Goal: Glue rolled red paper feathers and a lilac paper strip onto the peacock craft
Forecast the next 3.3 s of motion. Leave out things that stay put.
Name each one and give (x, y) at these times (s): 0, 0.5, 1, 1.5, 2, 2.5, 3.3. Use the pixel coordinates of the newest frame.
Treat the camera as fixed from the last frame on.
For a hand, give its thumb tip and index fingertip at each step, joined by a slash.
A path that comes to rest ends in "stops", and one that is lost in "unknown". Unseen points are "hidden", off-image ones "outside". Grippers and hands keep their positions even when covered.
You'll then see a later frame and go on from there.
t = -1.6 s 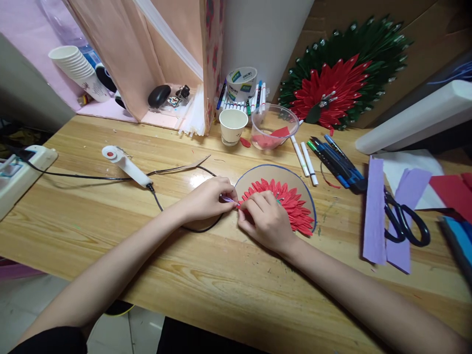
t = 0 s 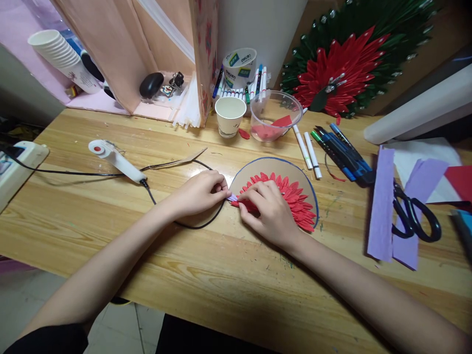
left hand: (231, 192)/(225, 195) (228, 192)/(224, 190) (227, 192)/(223, 194) (231, 197)/(223, 199) (229, 197)/(225, 194) (227, 201)/(228, 200) (227, 201)/(226, 202)
right hand: (242, 204)/(239, 202) (248, 198)/(247, 198) (323, 184)/(326, 179) (308, 191)/(312, 188) (295, 194)/(294, 191) (235, 200)/(237, 202) (236, 199)/(235, 205)

